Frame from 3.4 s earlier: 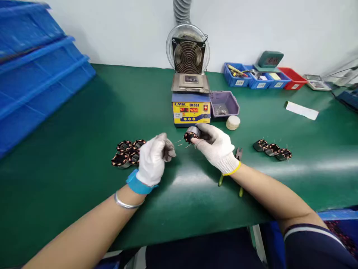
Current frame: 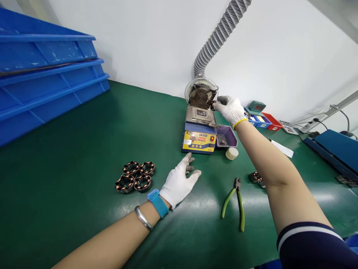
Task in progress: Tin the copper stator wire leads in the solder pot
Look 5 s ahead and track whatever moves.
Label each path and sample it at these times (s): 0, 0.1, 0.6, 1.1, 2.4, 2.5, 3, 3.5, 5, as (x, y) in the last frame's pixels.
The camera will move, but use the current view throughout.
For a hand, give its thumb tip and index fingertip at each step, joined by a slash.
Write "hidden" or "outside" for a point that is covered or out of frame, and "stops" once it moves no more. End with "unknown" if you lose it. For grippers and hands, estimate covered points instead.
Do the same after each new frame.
copper-wound stator: (215, 104) (215, 106) (208, 108) (209, 107) (291, 195) (282, 191) stops
copper-wound stator: (147, 169) (147, 169) (147, 169) (147, 169) (168, 169) (177, 172) (187, 177) (186, 178) (198, 167)
left hand: (198, 171)/(191, 153) (198, 170)/(191, 154) (198, 171)/(191, 154) (198, 171)/(192, 155) (177, 173)/(176, 160) (182, 175)/(180, 160) (192, 182)/(188, 175) (193, 183)/(187, 178) (187, 166)/(186, 173)
right hand: (216, 104)/(217, 99) (217, 104)/(217, 104) (207, 110)/(210, 106) (208, 110)/(210, 105) (284, 186)/(283, 185) (279, 180)/(279, 175) (194, 184)/(191, 173) (201, 176)/(200, 175) (200, 171)/(200, 159)

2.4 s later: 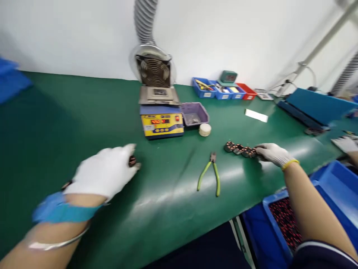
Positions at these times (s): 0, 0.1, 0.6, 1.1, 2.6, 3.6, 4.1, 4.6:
copper-wound stator: (260, 153) (251, 152) stops
copper-wound stator: (131, 161) (142, 161) (155, 163) (155, 165) (161, 150) (166, 99) (155, 73) (153, 73)
left hand: (140, 162)/(138, 150) (146, 162)/(143, 148) (160, 167)/(157, 161) (162, 167)/(155, 165) (139, 152)/(144, 159) (168, 163)/(169, 158) stops
right hand: (255, 148)/(255, 147) (250, 143)/(250, 139) (162, 168)/(158, 158) (169, 158)/(169, 158) (161, 153)/(163, 141) (169, 105)/(167, 90) (161, 85)/(158, 76) (158, 85)/(154, 78)

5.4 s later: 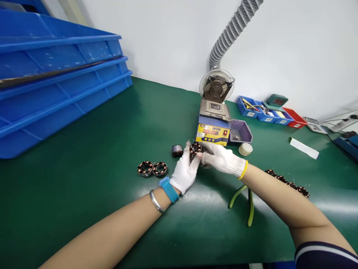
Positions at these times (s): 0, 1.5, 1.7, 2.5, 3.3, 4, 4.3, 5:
copper-wound stator: (195, 150) (224, 99) (233, 100) (316, 201) (309, 194) stops
copper-wound stator: (177, 151) (194, 156) (197, 156) (198, 160) (199, 164) (207, 155) stops
left hand: (199, 157)/(192, 141) (195, 158)/(198, 149) (198, 155)/(198, 152) unknown
right hand: (195, 155)/(196, 152) (220, 102)/(223, 102) (229, 99)/(230, 105) (319, 202)/(312, 201) (201, 165)/(200, 156) (208, 158)/(209, 149) (212, 154)/(209, 147) (209, 157)/(211, 146)

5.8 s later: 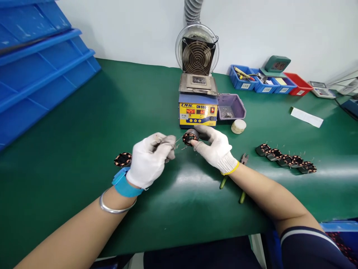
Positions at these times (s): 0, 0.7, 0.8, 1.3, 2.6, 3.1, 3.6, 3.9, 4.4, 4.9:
copper-wound stator: (190, 137) (208, 79) (211, 60) (200, 61) (190, 129) (211, 71) (197, 103) (184, 133) (207, 76) (208, 74)
left hand: (172, 140)/(171, 148) (198, 157)/(194, 162) (198, 158)/(197, 161) (196, 157)/(197, 159) (191, 146)/(188, 130) (193, 146)/(189, 131) (190, 141)/(183, 131) (184, 143)/(179, 140) (192, 145)/(188, 138) (193, 145)/(191, 140)
right hand: (191, 142)/(194, 128) (209, 77)/(210, 65) (208, 71)/(209, 58) (202, 78)/(199, 64) (190, 126)/(191, 123) (208, 74)/(211, 72) unknown

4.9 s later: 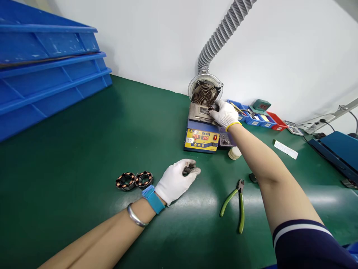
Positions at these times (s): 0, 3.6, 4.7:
copper-wound stator: (214, 108) hidden (278, 192)
copper-wound stator: (144, 180) (199, 161) (195, 166)
left hand: (198, 169)/(196, 164) (199, 167)/(203, 155) (201, 170)/(197, 149)
right hand: (211, 111)/(214, 104) (193, 163)/(198, 156) (198, 164)/(197, 156)

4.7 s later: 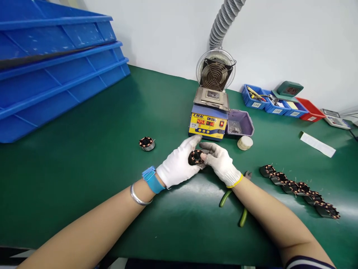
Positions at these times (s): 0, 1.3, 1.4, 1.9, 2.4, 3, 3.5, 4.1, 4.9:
copper-wound stator: (196, 158) (194, 152) (196, 155) (201, 151) (204, 150) (205, 150) (203, 150) (226, 96) (215, 74)
left hand: (204, 163)/(201, 137) (202, 158)/(194, 143) (200, 159)/(198, 144) (199, 161)/(193, 163) (198, 157)/(203, 160) (200, 155)/(193, 163) (181, 142)/(181, 149) (201, 159)/(202, 159) (203, 156)/(204, 152)
right hand: (199, 155)/(200, 146) (204, 150)/(203, 145) (200, 155)/(197, 145) (202, 155)/(203, 143) (205, 150)/(206, 142) (204, 153)/(207, 141) (203, 152)/(207, 140) (224, 99)/(228, 88) (216, 86)/(216, 77)

